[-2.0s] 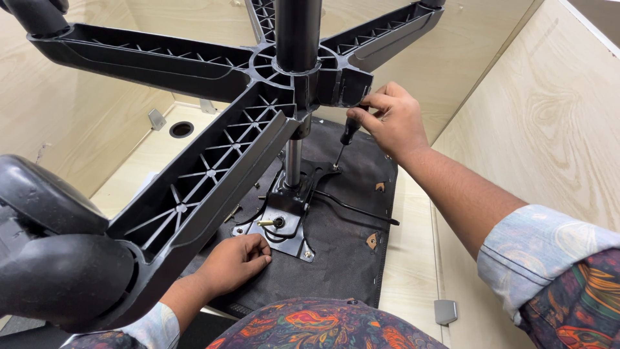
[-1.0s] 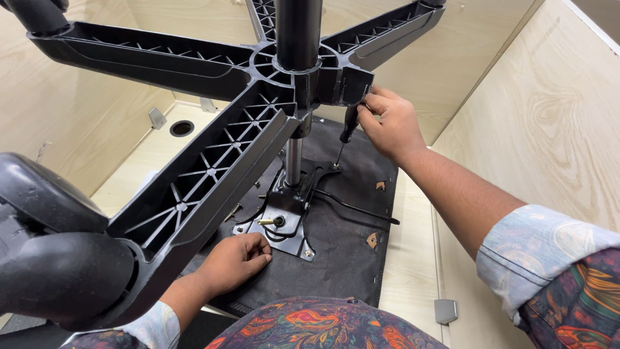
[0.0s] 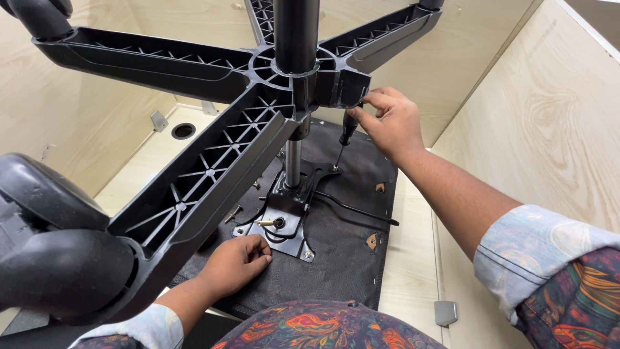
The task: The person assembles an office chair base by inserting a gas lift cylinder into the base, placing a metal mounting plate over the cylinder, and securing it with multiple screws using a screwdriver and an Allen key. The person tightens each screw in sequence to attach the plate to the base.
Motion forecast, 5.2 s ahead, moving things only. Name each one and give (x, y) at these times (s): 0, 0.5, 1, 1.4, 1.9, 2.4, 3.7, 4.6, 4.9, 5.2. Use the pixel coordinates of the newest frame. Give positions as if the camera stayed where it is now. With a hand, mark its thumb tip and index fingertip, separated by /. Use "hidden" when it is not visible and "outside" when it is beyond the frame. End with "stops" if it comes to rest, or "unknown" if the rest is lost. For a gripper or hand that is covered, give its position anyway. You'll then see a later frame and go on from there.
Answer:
right hand: (355, 114)/(358, 103) (351, 111)/(356, 98) (349, 105)/(348, 96) (350, 105)/(347, 95) (344, 105)/(343, 100) (344, 113)/(349, 104) (345, 115)/(351, 107) (349, 111)/(348, 103) (343, 116)/(350, 108) (352, 107)/(351, 97)

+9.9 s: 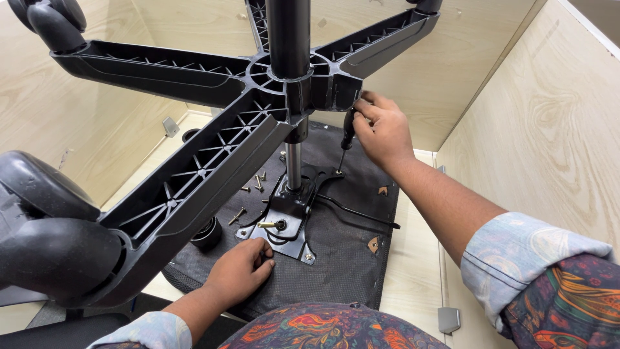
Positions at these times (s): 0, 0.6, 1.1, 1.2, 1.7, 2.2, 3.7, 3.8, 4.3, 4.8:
right hand: (355, 114)/(352, 104) (351, 117)/(353, 111) (349, 121)/(355, 113) (352, 118)/(354, 111) (354, 114)/(354, 104) (350, 114)/(348, 105) (351, 124)/(353, 115) (352, 119)/(351, 109) (355, 115)/(353, 109) (350, 125)/(352, 116)

